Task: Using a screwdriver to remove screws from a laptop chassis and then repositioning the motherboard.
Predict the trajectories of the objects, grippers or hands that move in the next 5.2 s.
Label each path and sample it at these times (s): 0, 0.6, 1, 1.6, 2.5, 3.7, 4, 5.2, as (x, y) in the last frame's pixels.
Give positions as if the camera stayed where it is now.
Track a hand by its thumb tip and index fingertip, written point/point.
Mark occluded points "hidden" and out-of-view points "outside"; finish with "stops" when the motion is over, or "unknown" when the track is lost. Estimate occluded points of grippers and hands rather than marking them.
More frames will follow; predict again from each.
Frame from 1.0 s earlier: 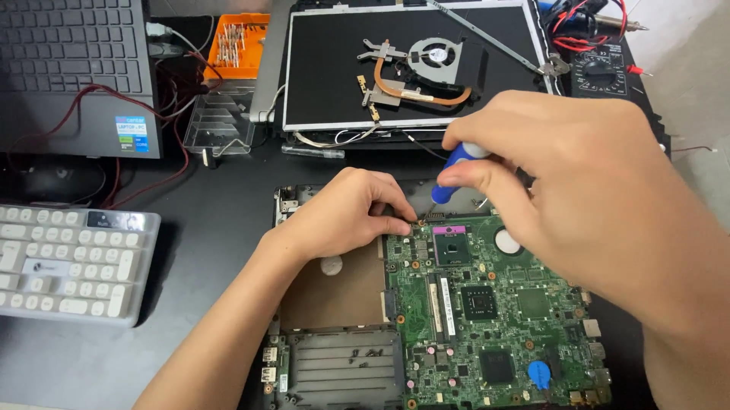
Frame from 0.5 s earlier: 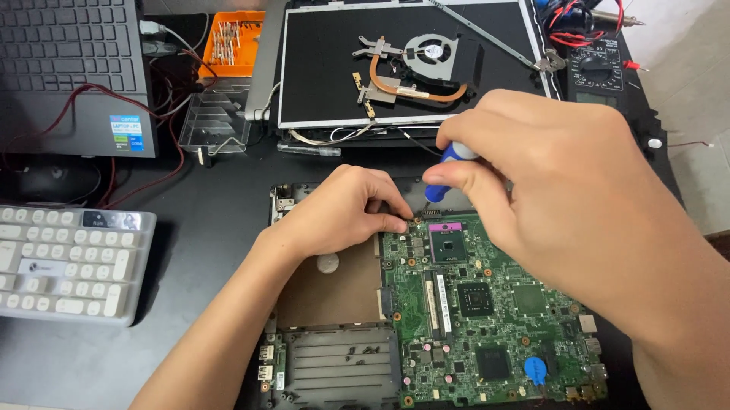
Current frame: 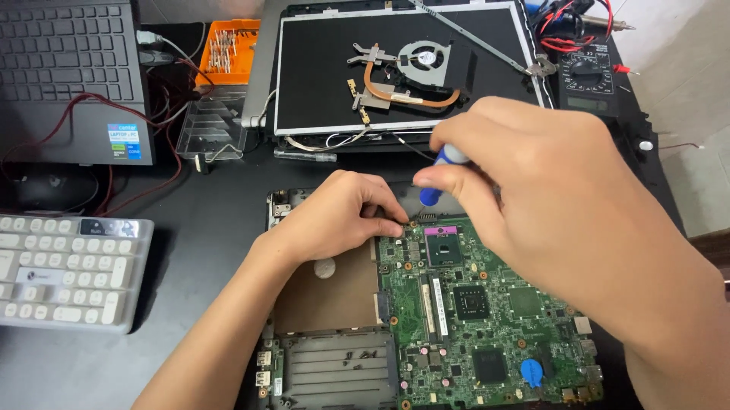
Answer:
blue and grey screwdriver: (433, 189) (432, 193) (434, 192) (407, 184) (314, 143) (325, 148) stops
left hand: (404, 234)/(406, 226) (403, 233)/(407, 226) (403, 233)/(407, 226) (418, 221)/(410, 218) (326, 157)/(338, 146) (338, 162)/(346, 150) stops
right hand: (430, 171)/(445, 163) (431, 173)/(449, 172) (436, 170)/(451, 170) (407, 179)/(393, 137) (398, 353)/(399, 366) (391, 355)/(393, 370) (395, 354)/(391, 368) (432, 256)/(428, 268)

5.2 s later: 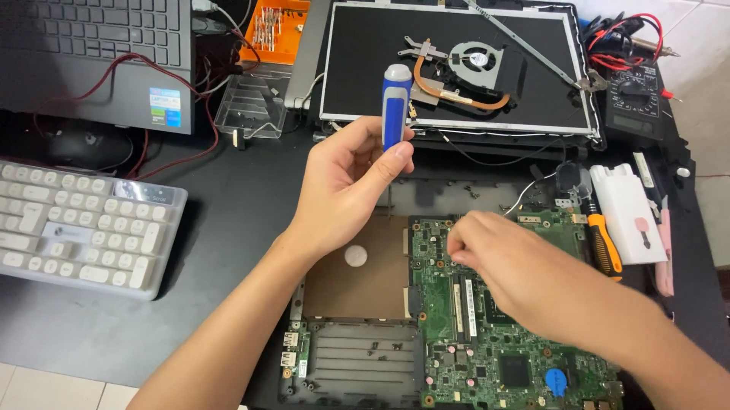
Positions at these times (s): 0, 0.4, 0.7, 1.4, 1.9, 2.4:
right hand: (470, 256)/(464, 269) (494, 273)/(456, 276) (503, 277)/(456, 277) (444, 263)/(450, 269) (454, 269)/(446, 272) (447, 268)/(454, 274)

